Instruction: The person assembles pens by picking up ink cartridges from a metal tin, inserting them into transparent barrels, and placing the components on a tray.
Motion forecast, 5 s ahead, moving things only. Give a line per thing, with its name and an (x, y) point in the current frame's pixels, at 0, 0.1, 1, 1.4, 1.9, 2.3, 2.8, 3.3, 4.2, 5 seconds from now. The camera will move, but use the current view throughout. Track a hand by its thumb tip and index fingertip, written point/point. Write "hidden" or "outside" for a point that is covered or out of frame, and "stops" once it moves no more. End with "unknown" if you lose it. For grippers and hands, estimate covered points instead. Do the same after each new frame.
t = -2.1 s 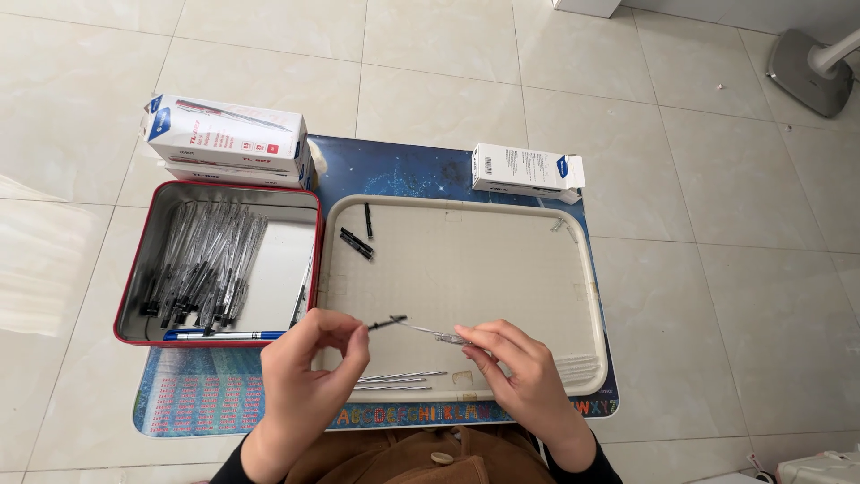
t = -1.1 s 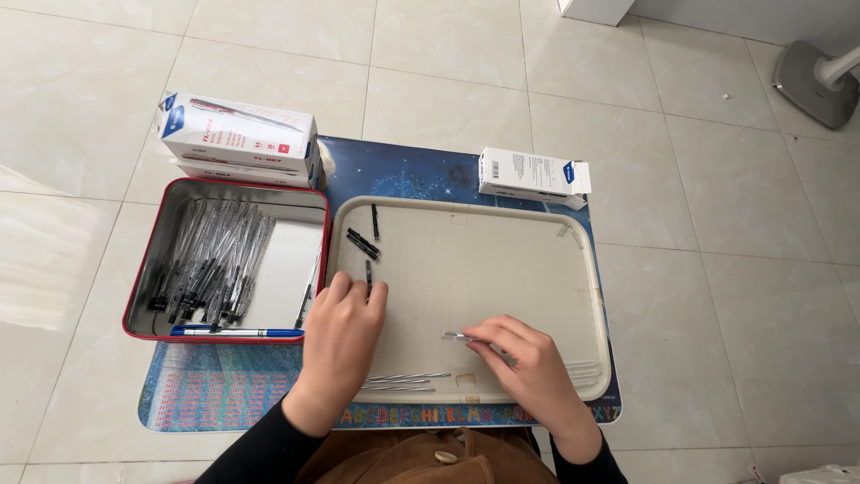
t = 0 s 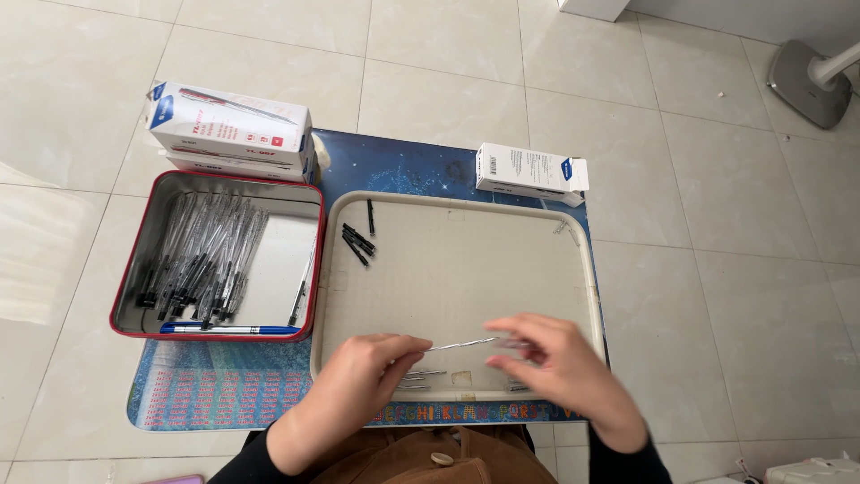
clear pen barrel: (540, 352) (526, 356) (558, 334) (556, 355) stops
clear pen barrel: hidden hidden hidden hidden hidden (304, 281) (470, 369) (475, 373) (470, 383) (494, 352)
black pen tip section: hidden hidden hidden hidden hidden (271, 322) (423, 367) (434, 372) (427, 381) (366, 286)
thin ink cartridge: (454, 346) (448, 349) (389, 367) (387, 369) (387, 369) (387, 369) hidden hidden hidden hidden
left hand: (419, 357)/(427, 350) (417, 358)/(429, 352) (335, 385)/(369, 363) (312, 346)/(337, 324) (216, 296)/(225, 295) (288, 299)/(280, 310) (409, 376)/(405, 368) (419, 380)/(416, 373) (415, 386)/(406, 384) (349, 337)/(369, 325)
right hand: (488, 365)/(482, 332) (475, 354)/(472, 356) (552, 340)/(533, 328) (551, 351)/(539, 336) (511, 349)/(498, 322) (509, 335)/(503, 320) (459, 376)/(454, 361) (454, 379)/(455, 367) (453, 387)/(448, 371) (463, 355)/(460, 336)

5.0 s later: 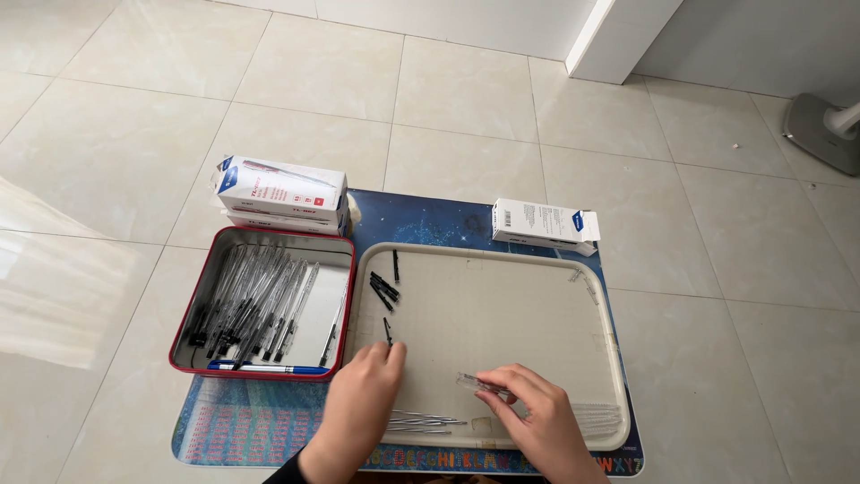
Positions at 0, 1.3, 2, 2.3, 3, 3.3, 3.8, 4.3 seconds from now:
clear pen barrel: (508, 395) (558, 386) (608, 304) (593, 327) (558, 388) (567, 391) stops
clear pen barrel: hidden hidden hidden hidden hidden (294, 305) (342, 326) (495, 400)
black pen tip section: (388, 331) (372, 294) stops
black pen tip section: hidden hidden hidden hidden hidden hidden (309, 354) (458, 397)
thin ink cartridge: (492, 390) (452, 381) (416, 373) (405, 397) (402, 406) stops
left hand: (371, 380)/(390, 368) (412, 395)/(420, 390) (348, 413)/(380, 376) (344, 421)/(370, 393) (288, 345)/(306, 330) (301, 338)/(282, 339) (329, 352)/(318, 349) (441, 406)/(441, 395)
right hand: (478, 397)/(475, 379) (523, 385)/(514, 352) (576, 293)/(581, 286) (583, 334)/(568, 316) (554, 399)/(540, 380) (559, 386)/(551, 361) (507, 391)/(508, 371) (485, 409)/(479, 384)

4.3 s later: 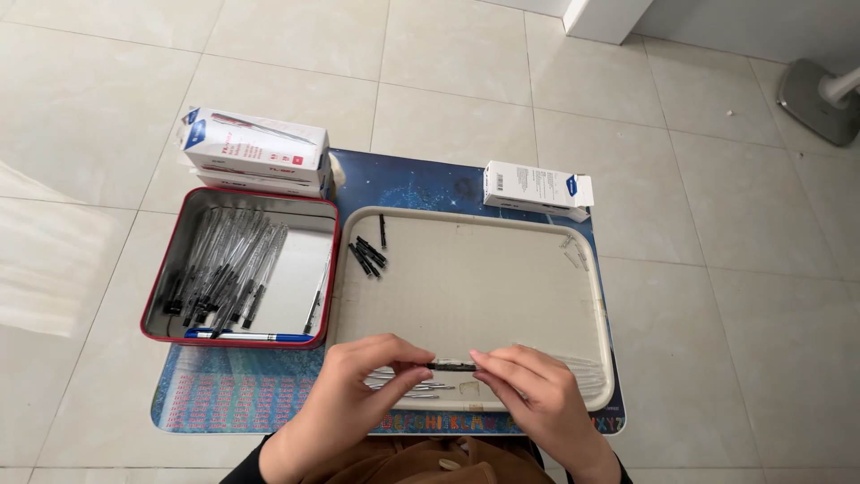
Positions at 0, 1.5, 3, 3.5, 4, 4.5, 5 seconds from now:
clear pen barrel: (486, 368) (498, 357) (551, 331) (596, 281) (568, 336) (554, 351) hidden
black pen tip section: (449, 366) (361, 295) (361, 269) stops
thin ink cartridge: hidden (482, 352) (437, 336) (411, 343) (411, 354) (411, 371) (388, 378)
left hand: (431, 375)/(432, 364) (343, 345)/(367, 332) (398, 352)/(414, 334) (366, 359)/(387, 334) (352, 378)/(392, 353) (353, 377)/(380, 364) (269, 305)/(253, 301)
right hand: (476, 377)/(470, 353) (479, 362)/(476, 346) (510, 327)/(514, 342) (566, 268)/(572, 276) (546, 338)/(532, 320) (545, 358)/(535, 342) (516, 362)/(504, 332)

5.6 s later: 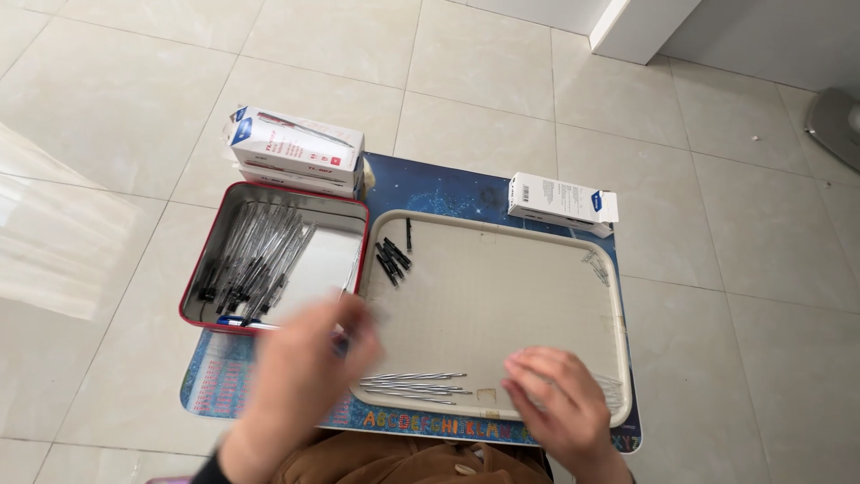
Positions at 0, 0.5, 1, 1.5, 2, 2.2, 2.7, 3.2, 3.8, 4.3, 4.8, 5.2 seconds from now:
clear pen barrel: (360, 320) (504, 384) (507, 384) (515, 374) (517, 364) (516, 365) (543, 360) (568, 358) (575, 346) (575, 362) stops
black pen tip section: (339, 339) (466, 379) (466, 379) (448, 359) (387, 292) (381, 283) stops
thin ink cartridge: hidden hidden hidden hidden (490, 352) (484, 355) (486, 362) (464, 345) (425, 369) stops
left hand: (368, 336)/(364, 327) (468, 395)/(453, 380) (451, 390)/(452, 380) (426, 350)/(423, 360) (395, 316)/(385, 331) (415, 320)/(397, 306) (455, 373)/(460, 364) (424, 356)/(430, 349) (363, 380)/(392, 367) (367, 371)/(396, 351) (286, 292)/(275, 292) (293, 286)/(267, 286)
right hand: (504, 381)/(507, 364) (491, 383)/(490, 369) (487, 389)/(483, 372) (495, 377)/(485, 358) (499, 365)/(490, 345) (504, 364)/(490, 350) (541, 361)/(519, 357) (559, 364)/(557, 341) (562, 349)/(554, 337) (568, 357)/(557, 356) (518, 371)/(509, 353) (505, 376)/(501, 371)

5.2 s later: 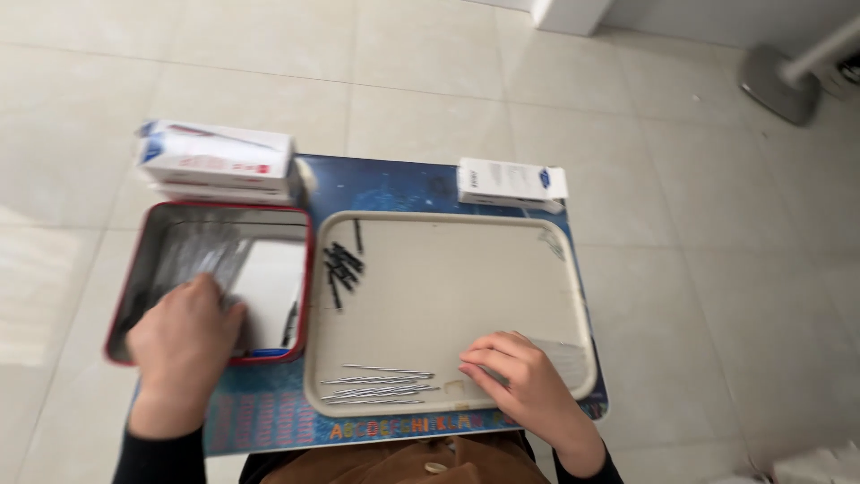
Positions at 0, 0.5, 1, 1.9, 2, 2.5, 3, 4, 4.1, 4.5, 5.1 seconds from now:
clear pen barrel: (222, 276) (243, 267) (472, 364) (467, 372) (467, 371) (465, 370) (473, 363) (477, 359) (478, 359) (487, 350) (535, 345)
black pen tip section: (333, 290) (333, 290) (333, 290) (333, 290) (333, 290) (333, 290) (333, 290) (338, 252) (337, 261) stops
black pen tip section: hidden (215, 304) (431, 373) (427, 372) (424, 372) (419, 371) (398, 355) (349, 256) stops
thin ink cartridge: hidden hidden hidden hidden hidden hidden (439, 360) (451, 354) (449, 353) (441, 352) (425, 344)
left hand: (238, 307)/(209, 311) (228, 295)/(219, 295) (421, 384)/(411, 384) (417, 387)/(414, 372) (414, 385)/(410, 374) (408, 369)/(391, 381) (380, 364)/(374, 375) (343, 296)/(347, 261) (355, 312)/(373, 271) (410, 366)/(422, 354) (375, 359)/(385, 343)
right hand: (465, 369)/(461, 363) (460, 371)/(457, 361) (442, 393)/(424, 379) (451, 376)/(446, 364) (449, 378)/(446, 364) (445, 373)/(441, 365) (448, 367)/(443, 354) (455, 365)/(450, 349) (456, 362)/(450, 350) (473, 348)/(454, 345) (501, 343)/(480, 315)

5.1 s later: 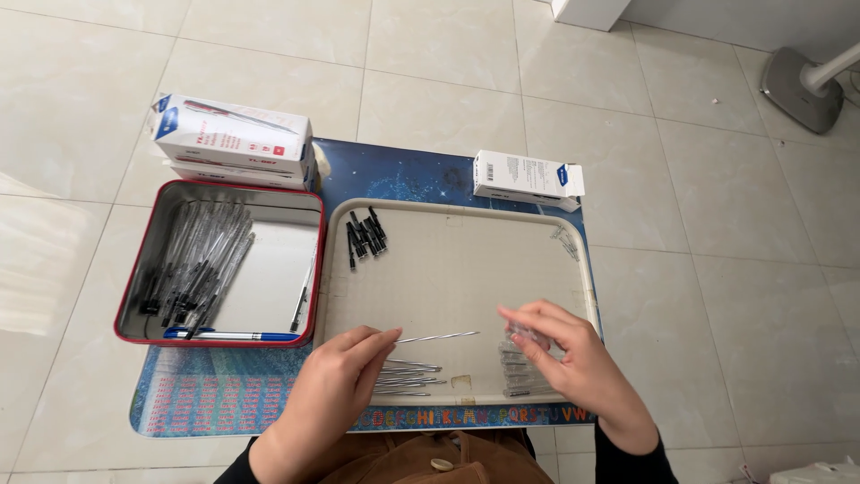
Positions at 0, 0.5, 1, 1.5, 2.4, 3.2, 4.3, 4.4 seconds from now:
clear pen barrel: (551, 344) (581, 278) (549, 334) stops
clear pen barrel: hidden hidden hidden hidden (281, 301) (478, 358) (484, 349) (484, 347)
black pen tip section: hidden hidden hidden hidden hidden (438, 357) (363, 286) (361, 276)
thin ink cartridge: (438, 336) (404, 356) stops
left hand: (387, 349)/(398, 333) (337, 376)/(376, 349) (331, 379)/(373, 355) (245, 301)/(223, 306) (277, 288)/(276, 288) (422, 368)/(427, 355) (366, 318)/(360, 314) (341, 315)/(359, 325)
right hand: (516, 340)/(496, 311) (556, 280)/(547, 263) (549, 331)/(525, 324) (543, 327)/(535, 313) (510, 321)/(508, 308) (464, 365)/(460, 350) (462, 355)/(456, 338) (464, 354)/(459, 338)

